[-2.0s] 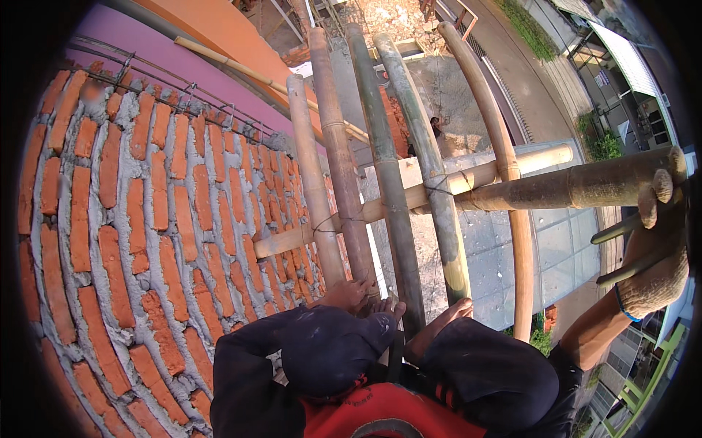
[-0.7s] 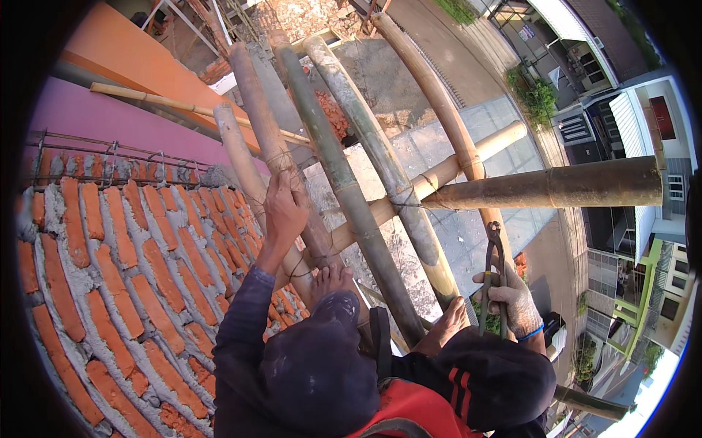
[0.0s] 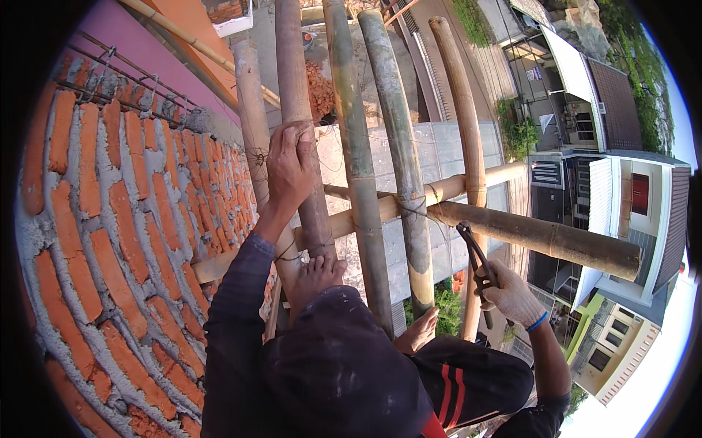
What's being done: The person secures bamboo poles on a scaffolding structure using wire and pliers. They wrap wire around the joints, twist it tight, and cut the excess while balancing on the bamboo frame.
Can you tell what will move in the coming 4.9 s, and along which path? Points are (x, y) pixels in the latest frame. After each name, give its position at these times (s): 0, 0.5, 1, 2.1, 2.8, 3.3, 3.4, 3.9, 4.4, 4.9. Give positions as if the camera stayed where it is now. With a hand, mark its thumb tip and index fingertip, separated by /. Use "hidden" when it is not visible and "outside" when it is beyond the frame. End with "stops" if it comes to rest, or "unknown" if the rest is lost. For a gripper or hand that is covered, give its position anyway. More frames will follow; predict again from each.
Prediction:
long-handled metal pliers: (477, 261) (472, 263) (464, 235) (448, 221) (440, 237) (439, 248) (436, 248) (436, 250) (428, 263) (439, 262)
left hand: (306, 136)/(303, 124) (298, 124)/(291, 115) (398, 218)/(406, 221) (425, 225)/(429, 226) (420, 228)/(426, 228) (406, 225)/(406, 224) (404, 225)/(403, 224) (413, 229)/(404, 224) (431, 235)/(430, 250) (443, 225)/(438, 233)
right hand: (488, 296)/(480, 275) (484, 296)/(477, 282) (488, 266)/(484, 256) (469, 235)/(474, 236) (458, 259)/(456, 234) (450, 273)/(448, 257) (448, 270)/(444, 246) (446, 275)/(440, 256) (429, 286)/(419, 271) (431, 293)/(461, 257)

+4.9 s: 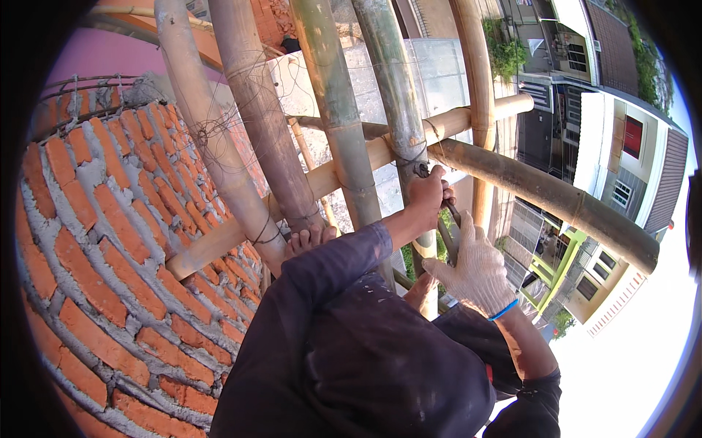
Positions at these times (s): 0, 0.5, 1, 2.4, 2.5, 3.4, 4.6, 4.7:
long-handled metal pliers: (444, 217) (440, 221) (435, 220) (433, 227) (433, 226) (440, 217) (449, 217) (450, 219)
left hand: (445, 170)/(440, 179) (442, 196)/(438, 203) (440, 172)/(428, 194) (443, 193)/(439, 204) (443, 195)/(439, 206) (451, 176)/(439, 189) (456, 188)/(449, 197) (454, 194)/(451, 200)
right hand: (437, 257)/(469, 214) (441, 252)/(444, 241) (438, 250)/(418, 241) (427, 254)/(436, 228) (429, 255)/(436, 229) (438, 263)/(462, 223) (453, 261)/(449, 249) (452, 259)/(452, 246)

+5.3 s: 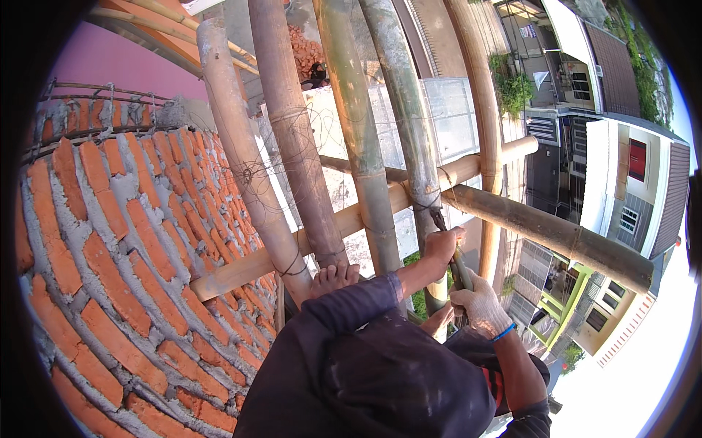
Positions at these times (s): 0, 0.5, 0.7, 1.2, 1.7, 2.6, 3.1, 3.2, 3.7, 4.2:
long-handled metal pliers: (456, 260) (455, 255) (456, 258) (462, 251) (466, 244) (474, 239) (475, 245) stops
left hand: (462, 226)/(460, 240) (458, 216)/(456, 233) (452, 210)/(449, 228) (464, 218)/(457, 228) (466, 223)/(463, 232) (466, 212)/(465, 221) (472, 218)/(471, 228) (472, 217)/(471, 227) (475, 221)/(473, 233) (470, 214)/(469, 227)
right hand: (453, 296)/(455, 287) (458, 292)/(448, 273) (461, 288)/(446, 270) (471, 295)/(489, 254) (469, 287)/(488, 260) (476, 282)/(485, 234) (485, 271)/(479, 272) (482, 273)/(499, 251) (481, 279)/(469, 276) (487, 285)/(487, 254)

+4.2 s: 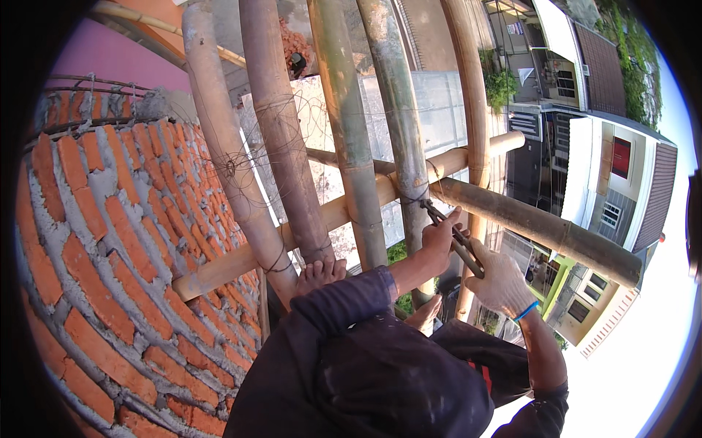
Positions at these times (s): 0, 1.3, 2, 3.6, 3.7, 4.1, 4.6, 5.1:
long-handled metal pliers: (458, 241) (455, 246) (461, 242) (460, 251) (457, 247) (455, 250) (459, 247) (355, 250)
left hand: (458, 208)/(456, 221) (459, 225)/(456, 229) (467, 220)/(461, 227) (457, 216)/(455, 223) (457, 216)/(455, 222) (460, 220)/(459, 225) (472, 227)/(451, 222) (378, 222)/(382, 200)
right hand: (476, 278)/(475, 248) (456, 289)/(475, 240) (475, 268)/(455, 258) (460, 270)/(457, 268) (462, 268)/(458, 266) (468, 271)/(451, 260) (472, 285)/(467, 268) (395, 259)/(420, 235)

